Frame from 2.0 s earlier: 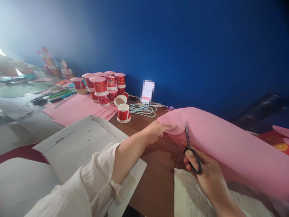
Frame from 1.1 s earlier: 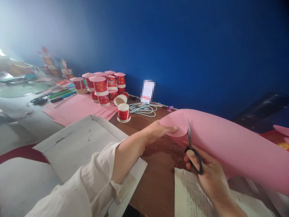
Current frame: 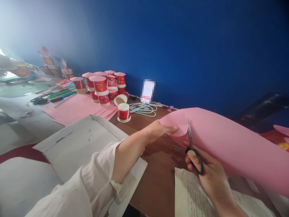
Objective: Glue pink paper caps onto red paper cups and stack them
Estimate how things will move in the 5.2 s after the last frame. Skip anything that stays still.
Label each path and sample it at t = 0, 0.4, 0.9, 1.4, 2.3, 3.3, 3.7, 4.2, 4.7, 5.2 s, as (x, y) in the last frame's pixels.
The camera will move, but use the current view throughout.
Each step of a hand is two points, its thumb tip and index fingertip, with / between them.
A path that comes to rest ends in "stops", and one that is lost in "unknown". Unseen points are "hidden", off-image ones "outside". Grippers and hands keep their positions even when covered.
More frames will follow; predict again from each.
large pink paper sheet: (228, 146) (228, 145) (219, 134) (210, 128) (205, 135) (207, 136) stops

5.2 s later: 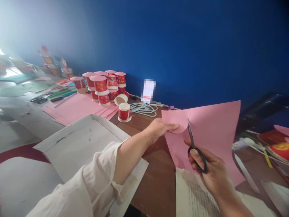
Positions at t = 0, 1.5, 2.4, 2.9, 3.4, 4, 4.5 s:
black-handled scissors: (194, 146) (194, 143) (193, 142) (194, 141) (194, 141) (192, 140) (185, 135)
large pink paper sheet: (209, 139) (205, 138) (203, 138) (203, 137) (203, 137) (204, 136) (195, 132)
left hand: (182, 125)/(179, 123) (179, 125)/(177, 122) (179, 126)/(176, 124) (179, 126)/(176, 123) (179, 126)/(177, 123) (179, 118)/(178, 121) (173, 118)/(171, 119)
right hand: (190, 150)/(186, 141) (191, 147)/(188, 138) (189, 145)/(186, 137) (190, 145)/(186, 137) (190, 146)/(187, 138) (188, 143)/(185, 135) (181, 137)/(177, 131)

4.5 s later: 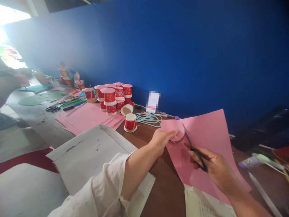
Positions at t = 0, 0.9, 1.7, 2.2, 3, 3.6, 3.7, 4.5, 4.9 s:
black-handled scissors: (192, 148) (194, 147) (196, 147) (196, 147) (196, 149) stops
large pink paper sheet: (203, 146) (199, 152) (198, 155) (198, 155) (198, 158) (195, 158) stops
right hand: (189, 151)/(184, 144) (192, 150)/(186, 143) (194, 150)/(187, 144) (193, 150)/(188, 144) (193, 151)/(187, 145) (194, 151)/(188, 145) stops

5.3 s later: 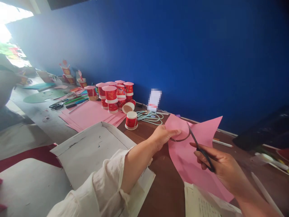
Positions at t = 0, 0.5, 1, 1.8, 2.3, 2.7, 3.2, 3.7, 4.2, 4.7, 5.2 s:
black-handled scissors: (199, 148) (201, 149) (202, 149) (202, 149) (202, 149) (203, 150) (203, 150) (202, 149) (204, 150) (206, 150) (210, 145)
large pink paper sheet: (193, 156) (194, 159) (195, 159) (195, 159) (195, 158) (195, 159) (195, 160) (195, 161) (196, 162) (197, 162) (203, 166)
left hand: (185, 131)/(181, 129) (186, 134)/(182, 132) (187, 134)/(183, 132) (187, 133)/(183, 132) (187, 133)/(184, 131) (186, 133)/(183, 131) (185, 132)/(181, 131) (186, 133)/(183, 133) (188, 134)/(184, 135) (187, 133)/(183, 134) (187, 135)/(184, 131)
right hand: (195, 150)/(190, 144) (196, 151)/(192, 144) (197, 150)/(192, 143) (200, 151)/(194, 145) (200, 152)/(194, 145) (200, 152)/(194, 145) (200, 152)/(194, 145) (198, 152)/(193, 145) (200, 152)/(194, 145) (202, 151)/(197, 145) (201, 146)/(200, 140)

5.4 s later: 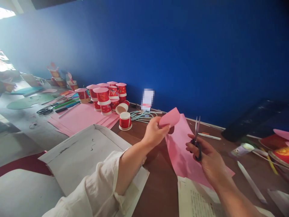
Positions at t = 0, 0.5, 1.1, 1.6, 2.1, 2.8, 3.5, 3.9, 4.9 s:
black-handled scissors: (196, 140) (204, 140) (199, 142) (183, 145) (185, 145) stops
pink paper circle: (170, 118) (179, 133) (182, 137) (170, 128) stops
left hand: (172, 127)/(170, 123) (179, 138)/(177, 138) (189, 143)/(184, 144) (175, 131)/(172, 133) (178, 131)/(179, 134) (178, 132)/(178, 132) stops
right hand: (188, 142)/(189, 135) (193, 139)/(196, 133) (190, 142)/(192, 138) (178, 146)/(176, 141) (182, 147)/(178, 141) stops

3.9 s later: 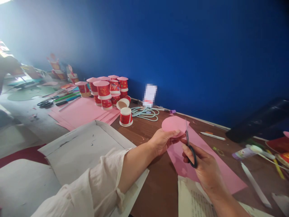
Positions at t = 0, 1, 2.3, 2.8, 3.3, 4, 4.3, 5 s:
left hand: (182, 131)/(182, 130) (182, 131)/(182, 129) (181, 130)/(182, 128) (180, 129)/(181, 126) (180, 128)/(180, 127) (179, 128)/(179, 125) (179, 127)/(178, 125) (178, 126)/(177, 123)

